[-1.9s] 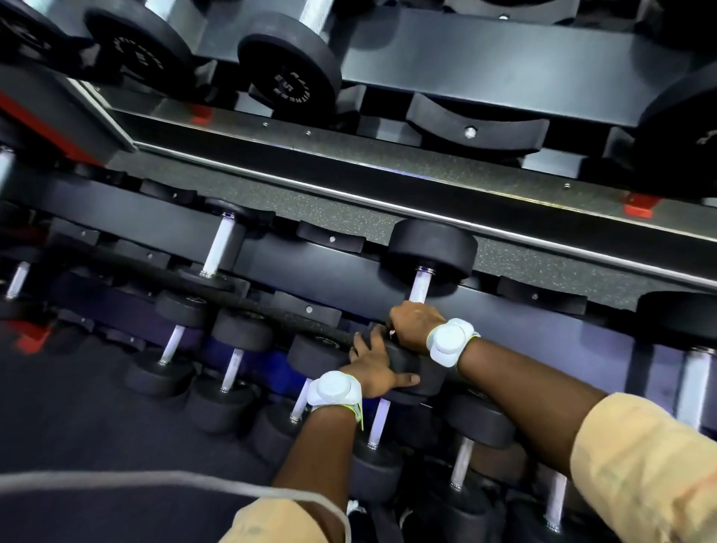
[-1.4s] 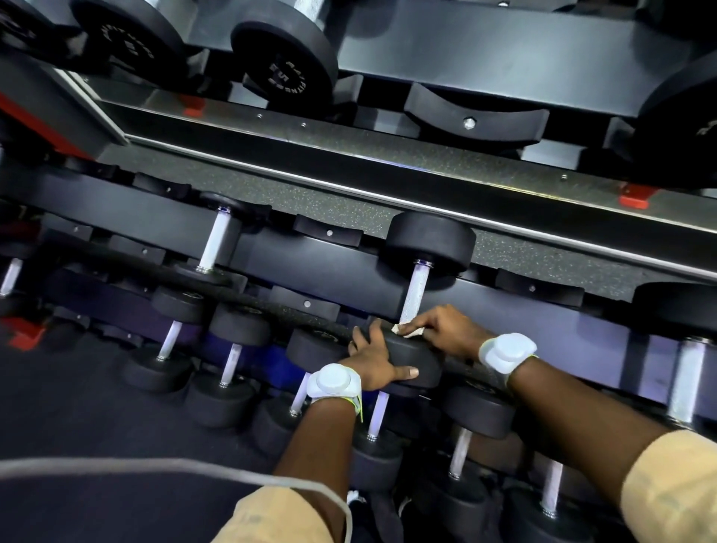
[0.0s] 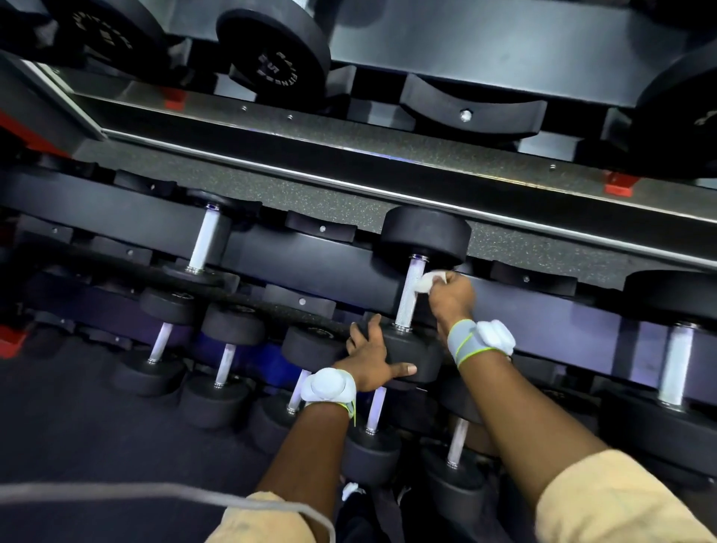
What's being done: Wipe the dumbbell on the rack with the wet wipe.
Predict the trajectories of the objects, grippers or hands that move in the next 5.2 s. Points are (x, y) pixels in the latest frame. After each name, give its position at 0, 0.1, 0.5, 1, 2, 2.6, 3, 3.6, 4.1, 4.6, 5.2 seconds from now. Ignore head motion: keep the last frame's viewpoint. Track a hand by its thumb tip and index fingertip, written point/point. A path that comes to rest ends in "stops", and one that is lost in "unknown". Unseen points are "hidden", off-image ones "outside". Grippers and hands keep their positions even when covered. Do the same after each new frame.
white wet wipe: (427, 281) (422, 278) (429, 267) (392, 312) (408, 284) (421, 271) (424, 274) (406, 306) (429, 286) (430, 282) (431, 278)
right hand: (430, 285)/(424, 287) (424, 279)/(422, 280) (437, 275)/(432, 263) (407, 316)/(392, 311) (436, 310)/(402, 290) (422, 285)/(425, 266) (422, 284)/(424, 289) (415, 302)/(402, 298) (432, 282)/(429, 289) (424, 263)/(425, 268) (442, 280)/(433, 274)

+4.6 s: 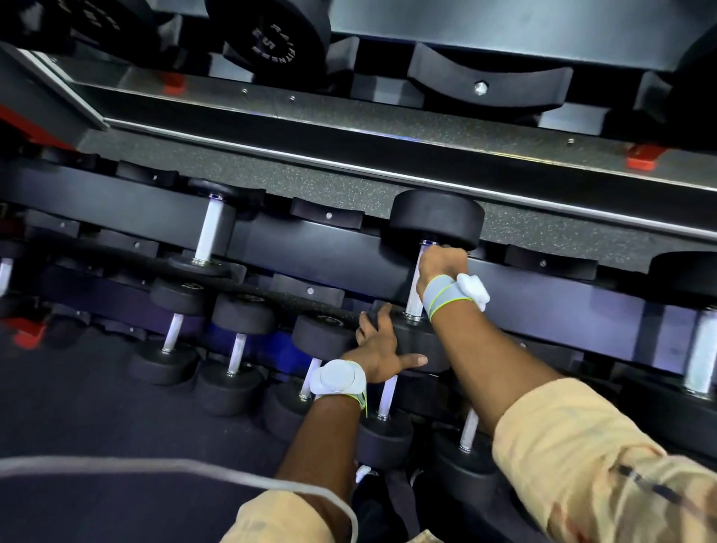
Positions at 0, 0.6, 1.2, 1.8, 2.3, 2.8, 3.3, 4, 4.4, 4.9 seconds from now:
white wet wipe: (441, 269) (442, 265) (426, 244) (417, 242) (413, 256) (409, 269) (418, 260) (422, 260) (400, 304) (299, 294)
left hand: (424, 359)/(386, 304) (424, 359)/(386, 304) (424, 359)/(387, 304) (424, 359)/(386, 304) (424, 358)/(387, 304) (423, 359)/(385, 303) (424, 358)/(387, 304) (424, 358)/(386, 303) (425, 354)/(374, 298) (285, 304)/(282, 301)
right hand: (435, 249)/(436, 254) (454, 267)/(444, 260) (447, 266)/(421, 252) (426, 259)/(417, 257) (427, 257)/(416, 253) (417, 281)/(410, 281) (433, 279)/(415, 268) (442, 283)/(423, 264) (406, 305)/(397, 301) (309, 289)/(288, 292)

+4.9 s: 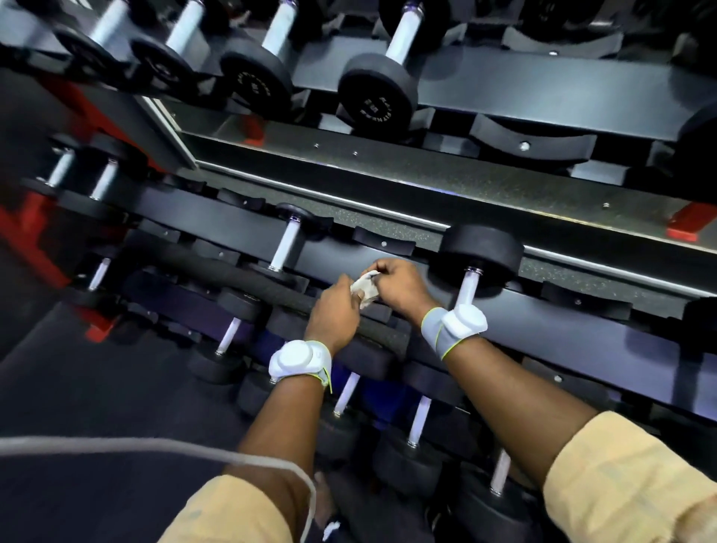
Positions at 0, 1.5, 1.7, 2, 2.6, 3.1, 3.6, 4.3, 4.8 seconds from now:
white wet wipe: (365, 288) (224, 237) (253, 234) (276, 241) (293, 249) (287, 256) (280, 264) stops
left hand: (353, 296)/(350, 293) (212, 242)/(211, 236) (230, 251)/(224, 238) (252, 265)/(245, 249) (269, 272)/(262, 265) (267, 274)/(265, 261) (271, 277)/(258, 261) stops
right hand: (375, 283)/(359, 284) (223, 239)/(225, 241) (251, 236)/(251, 236) (279, 243)/(281, 245) (291, 254)/(298, 259) (277, 263)/(287, 265) (276, 265)/(283, 270) (279, 267)/(279, 270) (278, 270)/(278, 274)

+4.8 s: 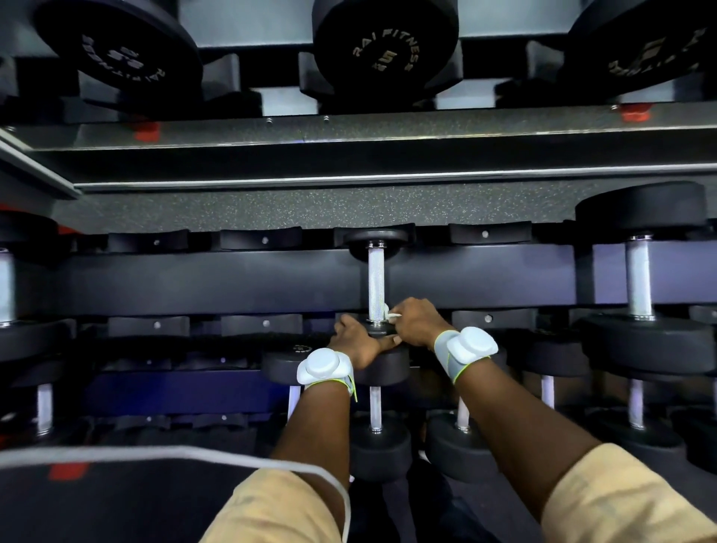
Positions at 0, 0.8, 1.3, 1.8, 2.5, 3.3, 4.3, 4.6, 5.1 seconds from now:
white wet wipe: (391, 313) (369, 318) hidden hidden hidden (373, 278) (372, 305) (372, 264) (379, 288)
right hand: (397, 324)/(390, 327) (369, 310)/(368, 307) (373, 319)/(370, 318) (368, 315)/(373, 316) (371, 317)/(371, 316) (379, 296)/(359, 287) (374, 291)/(374, 292) (382, 278)/(358, 272) (409, 308)/(367, 296)

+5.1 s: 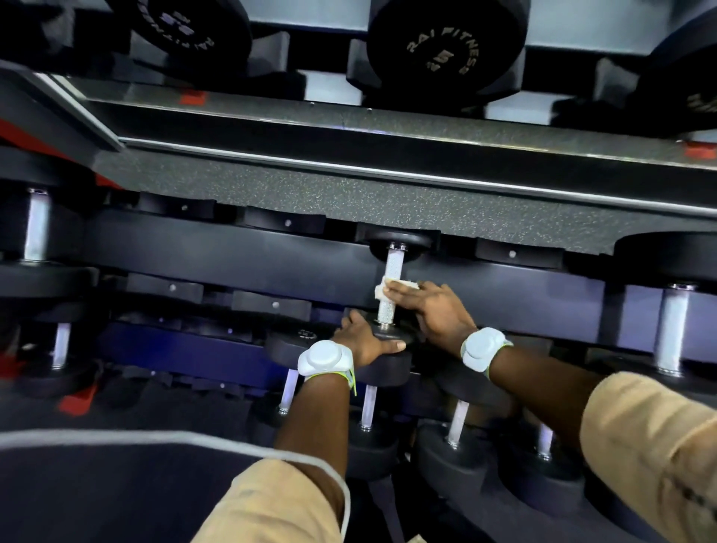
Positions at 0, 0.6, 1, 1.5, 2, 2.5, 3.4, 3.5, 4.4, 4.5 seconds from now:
white wet wipe: (392, 290) (400, 267) (394, 254) (403, 258) (375, 260) (388, 257) (390, 269) (392, 288) (398, 312) (394, 308)
left hand: (404, 344)/(353, 313) (385, 341)/(351, 310) (376, 328)/(345, 312) (402, 342)/(353, 310) stops
right hand: (419, 316)/(379, 296) (397, 279)/(395, 270) (392, 270)/(397, 251) (401, 268)/(397, 263) (389, 274)/(371, 263) (396, 267)/(391, 262) (407, 289)/(378, 265) (419, 317)/(383, 289) (402, 322)/(396, 322) (400, 321)/(395, 323)

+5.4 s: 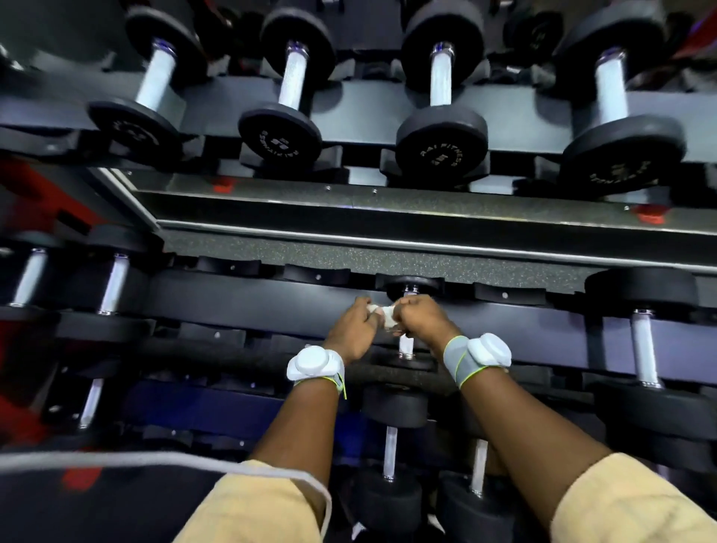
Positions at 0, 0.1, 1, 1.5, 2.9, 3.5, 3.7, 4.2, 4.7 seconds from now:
white wet wipe: (385, 316) (370, 309) (18, 444) outside (84, 303) hidden hidden hidden (117, 298)
left hand: (378, 314)/(371, 306) (360, 310)/(360, 303) (13, 458)/(10, 468) outside (84, 331)/(82, 310) (81, 328)/(83, 310) (80, 329)/(82, 310) stops
right hand: (397, 322)/(389, 323) (378, 314)/(372, 316) (27, 438)/(44, 432) outside (84, 307)/(87, 306) (79, 298)/(96, 301) (82, 297)/(97, 299) (75, 302)/(90, 303) (108, 297)/(122, 305)

